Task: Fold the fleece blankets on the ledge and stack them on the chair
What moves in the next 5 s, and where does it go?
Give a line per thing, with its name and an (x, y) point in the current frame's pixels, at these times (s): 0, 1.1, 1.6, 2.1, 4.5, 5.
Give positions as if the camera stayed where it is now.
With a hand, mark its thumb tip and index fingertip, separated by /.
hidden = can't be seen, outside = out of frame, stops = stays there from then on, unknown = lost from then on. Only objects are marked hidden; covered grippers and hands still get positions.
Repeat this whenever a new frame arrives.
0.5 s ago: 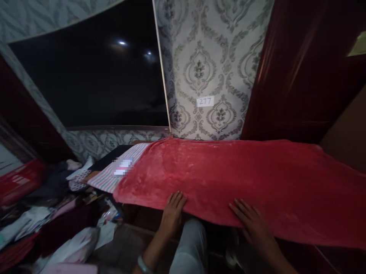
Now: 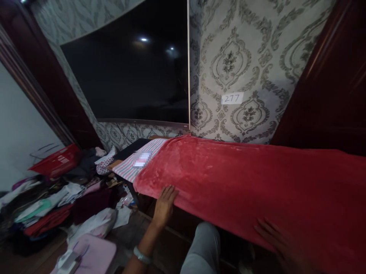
red fleece blanket: (240, 183) (238, 182) (230, 179) (237, 168) stops
left hand: (166, 202)/(178, 192) (171, 174)/(170, 165) (176, 176)/(175, 166) (222, 176)/(219, 167) stops
right hand: (270, 246)/(255, 227) (267, 212)/(259, 200) (265, 207)/(264, 193) (282, 212)/(279, 196) unknown

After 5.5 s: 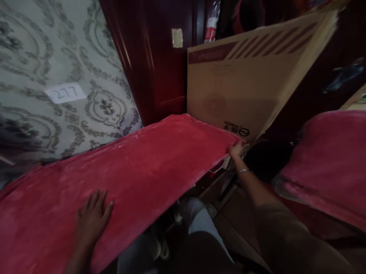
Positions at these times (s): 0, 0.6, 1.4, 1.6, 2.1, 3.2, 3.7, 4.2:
red fleece blanket: (123, 174) (122, 187) (122, 186) (122, 186) (119, 187) (111, 185) (130, 180) (126, 186)
left hand: (107, 202)/(103, 193) (109, 205)/(104, 195) (147, 228)/(143, 202) (143, 229)/(143, 202) (144, 227)/(144, 202) (143, 225)/(144, 202) (146, 231)/(145, 203) (147, 230)/(144, 204)
right hand: (227, 145)/(235, 137) (191, 173)/(185, 167) (187, 179)/(186, 181) (186, 190)/(188, 198) (173, 208)/(178, 208) (179, 199)/(181, 206) (179, 205)/(180, 214) (178, 220)/(181, 218)

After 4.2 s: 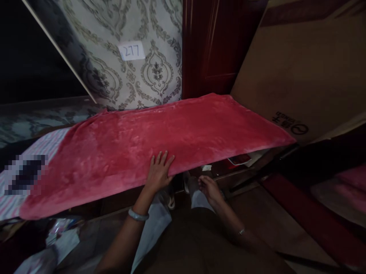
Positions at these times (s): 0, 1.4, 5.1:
left hand: (172, 174)/(174, 156) (147, 182)/(146, 187) unknown

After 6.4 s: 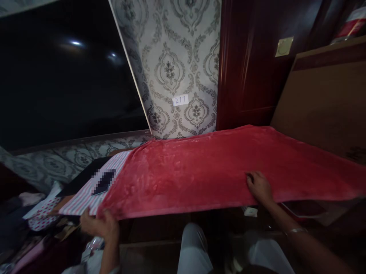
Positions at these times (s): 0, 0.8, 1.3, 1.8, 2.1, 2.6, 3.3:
red fleece blanket: (200, 171) (199, 170) (199, 169) (203, 167) (202, 168) (199, 166) (201, 160)
right hand: (247, 176)/(243, 175) (247, 176)/(244, 173) (227, 175)/(226, 166) (227, 175)/(226, 167) (226, 173)/(224, 166) (212, 167)/(211, 158) (268, 160)/(268, 154)

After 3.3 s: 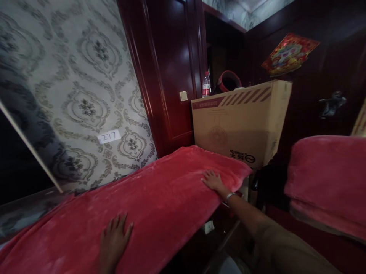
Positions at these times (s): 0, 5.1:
red fleece blanket: (146, 205) (147, 219)
left hand: (127, 226)/(124, 215) outside
right hand: (201, 180)/(200, 173) (169, 261)/(155, 246)

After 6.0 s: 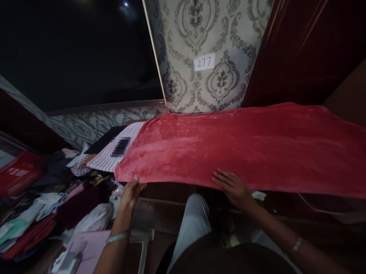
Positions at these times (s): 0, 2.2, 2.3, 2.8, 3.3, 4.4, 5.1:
red fleece blanket: (218, 147) (220, 143) (222, 142) (214, 146) (214, 147) (215, 143) (210, 143)
right hand: (222, 185)/(211, 179) (289, 170)/(283, 158) (271, 162)/(270, 148) (247, 165)/(245, 154) (222, 141)/(221, 132) (211, 133)/(209, 132) (209, 132)/(207, 127)

